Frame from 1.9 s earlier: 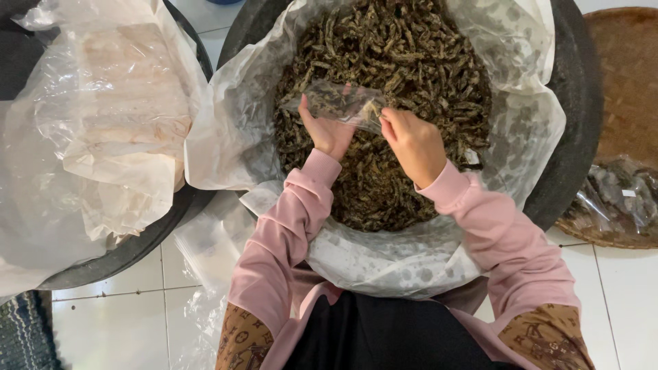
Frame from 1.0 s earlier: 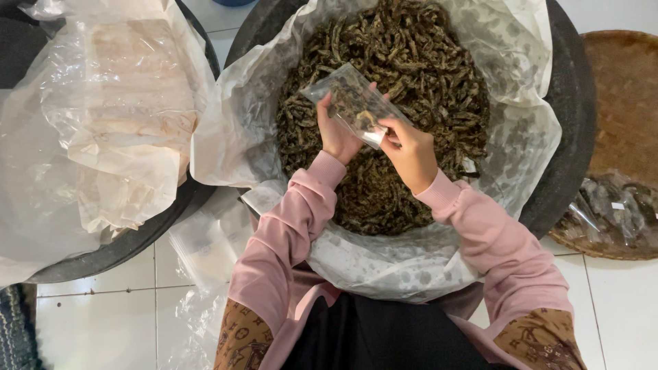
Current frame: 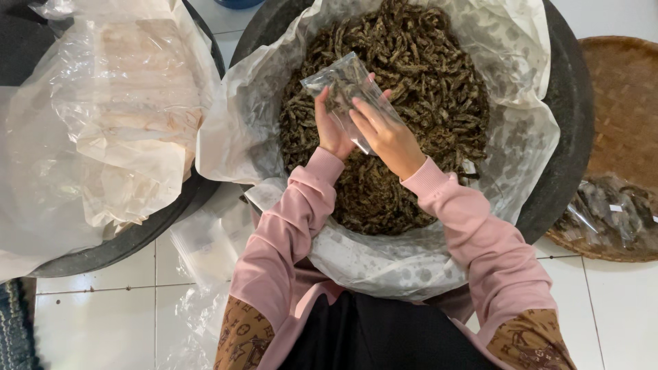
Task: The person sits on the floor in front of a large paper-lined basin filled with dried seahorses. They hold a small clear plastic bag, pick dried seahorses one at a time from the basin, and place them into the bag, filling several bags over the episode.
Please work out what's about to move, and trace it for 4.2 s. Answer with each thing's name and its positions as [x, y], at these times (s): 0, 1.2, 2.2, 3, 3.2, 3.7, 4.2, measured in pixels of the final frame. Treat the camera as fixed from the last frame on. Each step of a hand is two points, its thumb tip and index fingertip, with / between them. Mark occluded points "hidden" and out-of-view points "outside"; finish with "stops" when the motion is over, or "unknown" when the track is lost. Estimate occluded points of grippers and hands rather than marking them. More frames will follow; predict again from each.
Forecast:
small clear plastic bag: [352, 101] [382, 150] [371, 143] [365, 134] [356, 124] [359, 115] [349, 110]
long pale dried seahorse: hidden hidden hidden hidden [411, 176] [391, 134] [361, 136]
left hand: [325, 87]/[365, 72] [359, 124]/[394, 122] [346, 119]/[380, 114] [337, 114]/[370, 106] [324, 107]/[355, 97] [328, 101]/[360, 89] [321, 96]/[349, 85]
right hand: [369, 130]/[357, 114] [447, 197]/[435, 200] [396, 194]/[391, 192] [405, 185]/[397, 177] [414, 185]/[411, 171] [392, 143]/[394, 120] [370, 150]/[376, 138]

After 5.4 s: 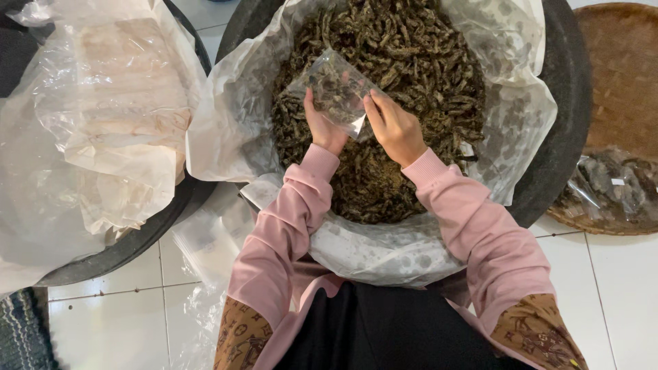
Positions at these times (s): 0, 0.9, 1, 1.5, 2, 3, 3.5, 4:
small clear plastic bag: [335, 90] [348, 89] [347, 88] [350, 89] [344, 88] [333, 85] [326, 85] [334, 75]
left hand: [310, 88]/[335, 72] [324, 86]/[355, 78] [322, 85]/[353, 76] [328, 86]/[359, 79] [313, 84]/[346, 73] [314, 79]/[342, 67] [293, 79]/[330, 62] [310, 80]/[344, 87]
right hand: [373, 108]/[370, 97] [374, 102]/[376, 85] [379, 103]/[376, 86] [373, 105]/[370, 89] [367, 121]/[364, 100] [358, 109]/[357, 103] [353, 113]/[351, 104] [333, 104]/[334, 100]

